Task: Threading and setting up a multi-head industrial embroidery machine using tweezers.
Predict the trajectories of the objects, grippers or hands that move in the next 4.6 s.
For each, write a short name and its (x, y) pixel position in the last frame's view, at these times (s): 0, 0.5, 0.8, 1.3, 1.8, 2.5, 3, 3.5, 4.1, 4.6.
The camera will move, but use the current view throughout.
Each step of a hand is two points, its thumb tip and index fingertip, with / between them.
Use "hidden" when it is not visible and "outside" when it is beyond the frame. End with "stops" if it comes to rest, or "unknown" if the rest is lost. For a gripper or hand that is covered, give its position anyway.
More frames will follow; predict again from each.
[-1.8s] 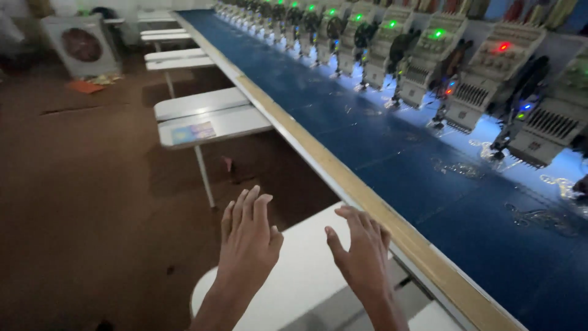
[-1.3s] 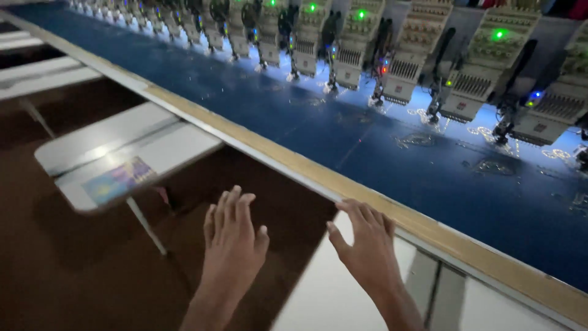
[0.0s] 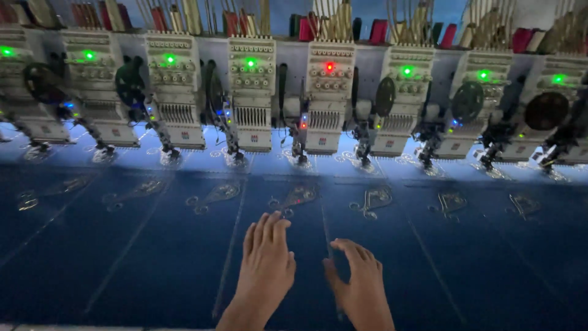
left hand: (289, 254)/(289, 225) (300, 182)/(298, 171) (302, 173)/(303, 169) (300, 166)/(300, 162) (309, 158)/(310, 160) (302, 173)/(304, 174) (301, 162)/(303, 166) (299, 151)/(305, 166) (303, 162)/(304, 164) (300, 163)/(303, 164)
right hand: (324, 259)/(330, 242) (318, 179)/(316, 176) (315, 163)/(318, 164) (308, 160)/(315, 160) (315, 170)/(312, 174) (300, 176)/(299, 175) (309, 164)/(306, 166) (310, 163)/(307, 164) (308, 163)/(306, 164) (306, 165)/(305, 168)

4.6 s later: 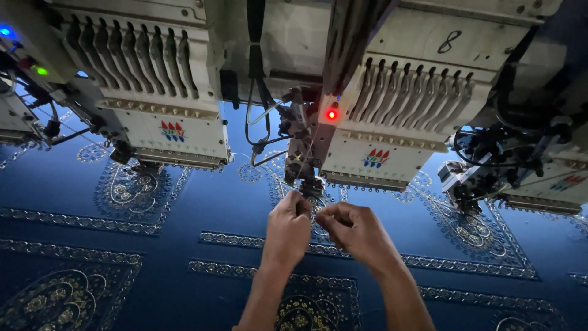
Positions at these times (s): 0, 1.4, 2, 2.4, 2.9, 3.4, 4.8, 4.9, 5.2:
thin pale embroidery thread: (313, 211) (312, 195) stops
left hand: (302, 209)/(311, 212) (299, 202)/(298, 202) (294, 200)/(297, 201) (295, 202)/(296, 201) (296, 203)/(296, 200) (297, 207)/(299, 200) stops
right hand: (318, 220)/(315, 224) (330, 198)/(331, 196) stops

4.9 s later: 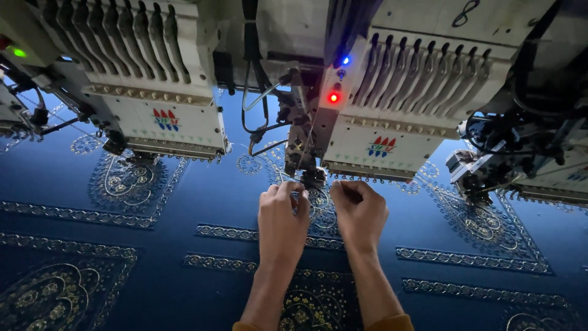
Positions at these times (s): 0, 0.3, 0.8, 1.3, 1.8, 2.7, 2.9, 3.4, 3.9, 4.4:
thin pale embroidery thread: (317, 186) (317, 186) (317, 186) (318, 185) (318, 185) (329, 178) stops
left hand: (301, 196)/(302, 188) (300, 196)/(302, 188) (301, 197)/(301, 189) (301, 197)/(303, 189) (301, 197)/(304, 189) (321, 182)/(330, 170) (320, 184)/(328, 176) (319, 185)/(326, 176) (324, 179)/(327, 173) (322, 182)/(323, 179)

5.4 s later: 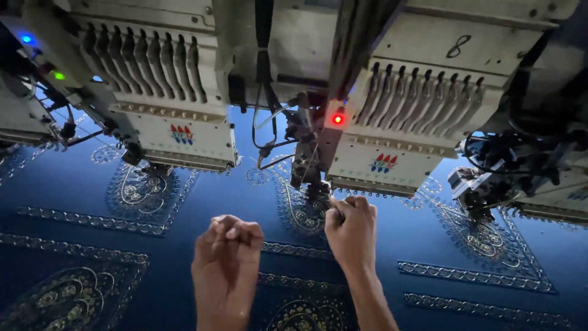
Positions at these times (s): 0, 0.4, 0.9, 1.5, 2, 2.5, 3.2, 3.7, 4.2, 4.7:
thin pale embroidery thread: (323, 200) (325, 194) (340, 227) (345, 210) (352, 194) (353, 192) (353, 193) hidden hidden hidden
left hand: (215, 222)/(212, 231) (230, 220)/(229, 230) (335, 246)/(338, 252) (315, 225)/(312, 240) (298, 218)/(306, 224) (308, 222)/(310, 223) (336, 230)/(337, 234) (346, 241)/(342, 243) (295, 303)/(303, 302) unknown
right hand: (333, 210)/(333, 198) (337, 206)/(329, 196) (340, 209)/(345, 222) (363, 198)/(357, 207) (383, 190)/(380, 198) (381, 184)/(378, 196) (370, 198)/(381, 198) (365, 207)/(364, 211) (371, 283)/(367, 278) unknown

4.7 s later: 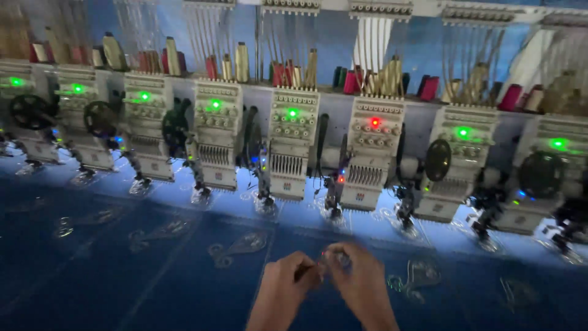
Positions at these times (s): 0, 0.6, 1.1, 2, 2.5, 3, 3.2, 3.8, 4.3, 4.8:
left hand: (320, 266)/(318, 281) outside unknown
right hand: (328, 253)/(327, 253) outside unknown

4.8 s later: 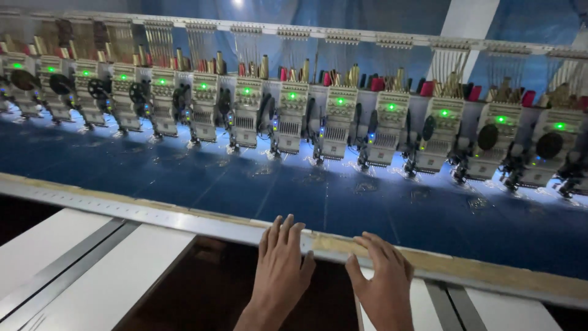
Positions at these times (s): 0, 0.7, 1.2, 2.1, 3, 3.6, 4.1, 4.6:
left hand: (312, 252)/(304, 226) (300, 169)/(298, 160) (306, 174)/(306, 165) (320, 171)/(315, 166) (333, 176)/(326, 167) (334, 171)/(331, 168) (332, 167)/(338, 168) (330, 173)/(333, 174)
right hand: (350, 256)/(354, 239) (314, 166)/(323, 156) (319, 175)/(325, 172) (322, 173)/(325, 170) (337, 172)/(337, 171) (340, 165)/(339, 165) (337, 179)/(332, 178) (348, 157)/(346, 158)

